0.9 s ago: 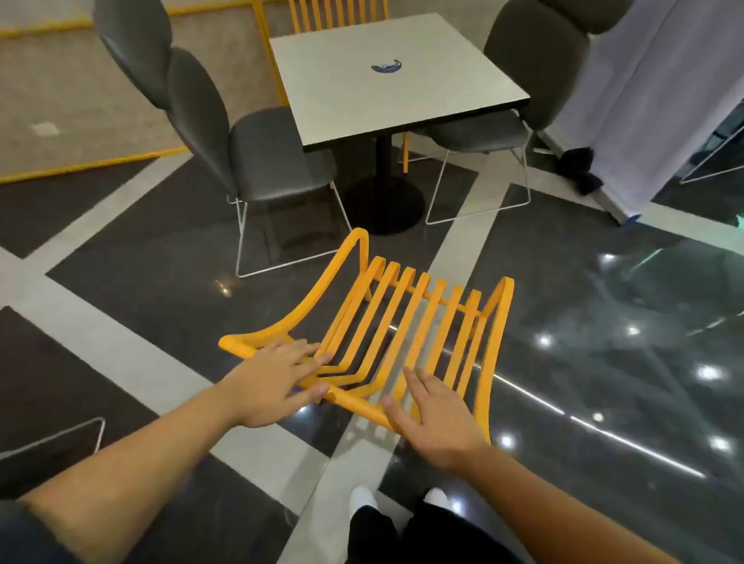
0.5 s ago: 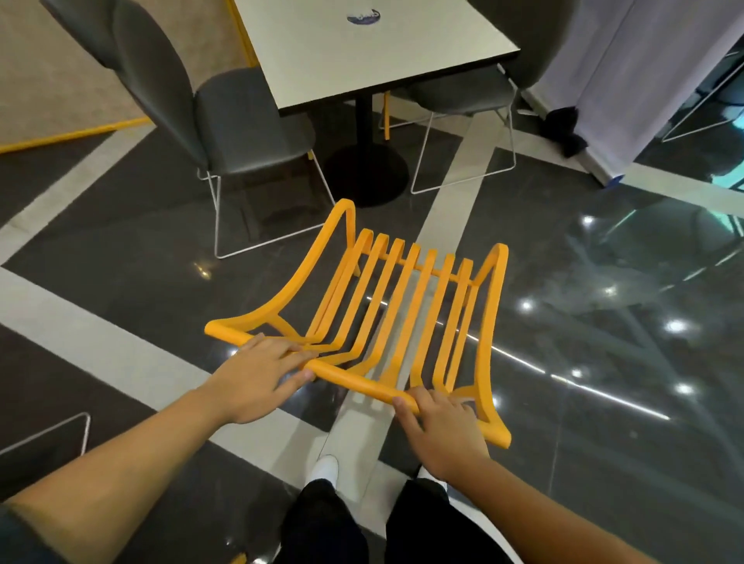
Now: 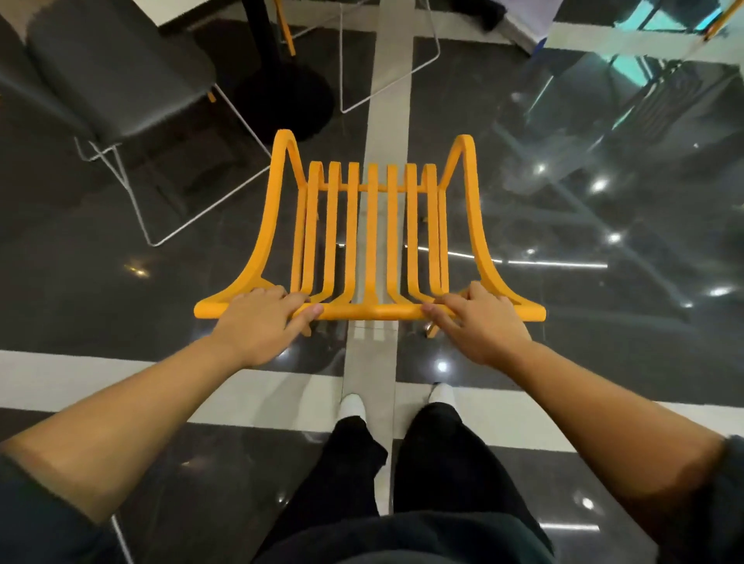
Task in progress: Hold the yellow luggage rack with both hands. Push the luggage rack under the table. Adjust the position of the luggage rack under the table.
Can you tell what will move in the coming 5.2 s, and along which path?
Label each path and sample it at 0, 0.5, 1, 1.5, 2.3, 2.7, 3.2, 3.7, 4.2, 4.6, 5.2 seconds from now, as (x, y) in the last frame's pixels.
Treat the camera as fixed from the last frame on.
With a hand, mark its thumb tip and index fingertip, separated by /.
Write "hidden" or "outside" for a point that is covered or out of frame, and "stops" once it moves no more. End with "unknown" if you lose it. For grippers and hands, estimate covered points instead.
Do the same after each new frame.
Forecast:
yellow slatted chair (luggage rack): (371, 250) (371, 251) (386, 235) (449, 201) (478, 118) (511, 74) (521, 34) (473, 21) (426, 19) (418, 4) outside
left hand: (316, 307)/(310, 309) (325, 307)/(304, 315) (354, 298)/(334, 309) (423, 260)/(397, 276) (483, 166)/(454, 187) (511, 126)/(485, 156) (520, 86)/(499, 116) (488, 62)/(467, 101) (444, 53)/(423, 94) (429, 42)/(413, 79) (415, 32)/(399, 74)
right hand: (430, 302)/(435, 312) (424, 305)/(440, 313) (453, 285)/(458, 298) (517, 235)/(519, 251) (556, 133)/(546, 152) (577, 87)/(562, 111) (587, 39)/(567, 71) (542, 20)/(525, 54) (499, 18)/(485, 48) (481, 7)/(474, 40) (467, 0)/(464, 32)

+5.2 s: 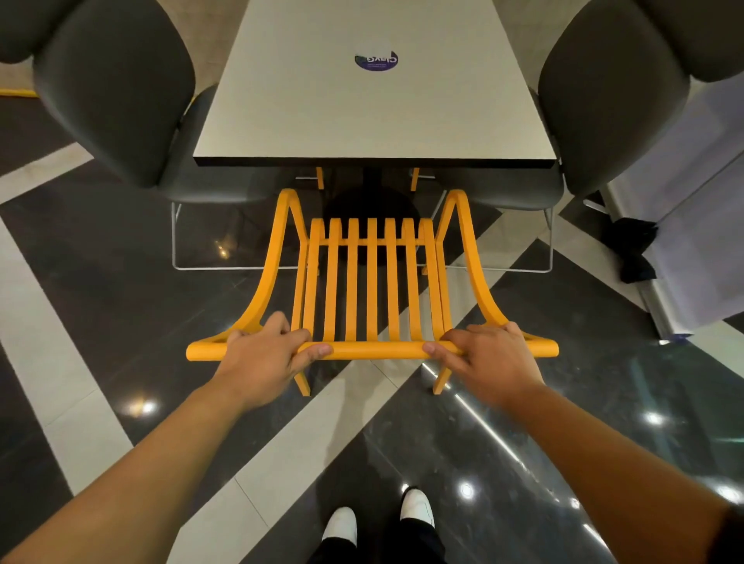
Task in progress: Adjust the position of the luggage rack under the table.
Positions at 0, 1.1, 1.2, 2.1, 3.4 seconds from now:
yellow slatted chair (luggage rack): (372, 288) (369, 286) (369, 285) (376, 283) (378, 274)
left hand: (323, 345)/(308, 358) (308, 340)/(295, 355) (311, 340)/(298, 355) (331, 335)/(317, 346) (336, 336)/(318, 346)
right hand: (433, 343)/(445, 352) (419, 341)/(436, 353) (421, 340)/(438, 355) (436, 332)/(451, 347) (429, 328)/(444, 340)

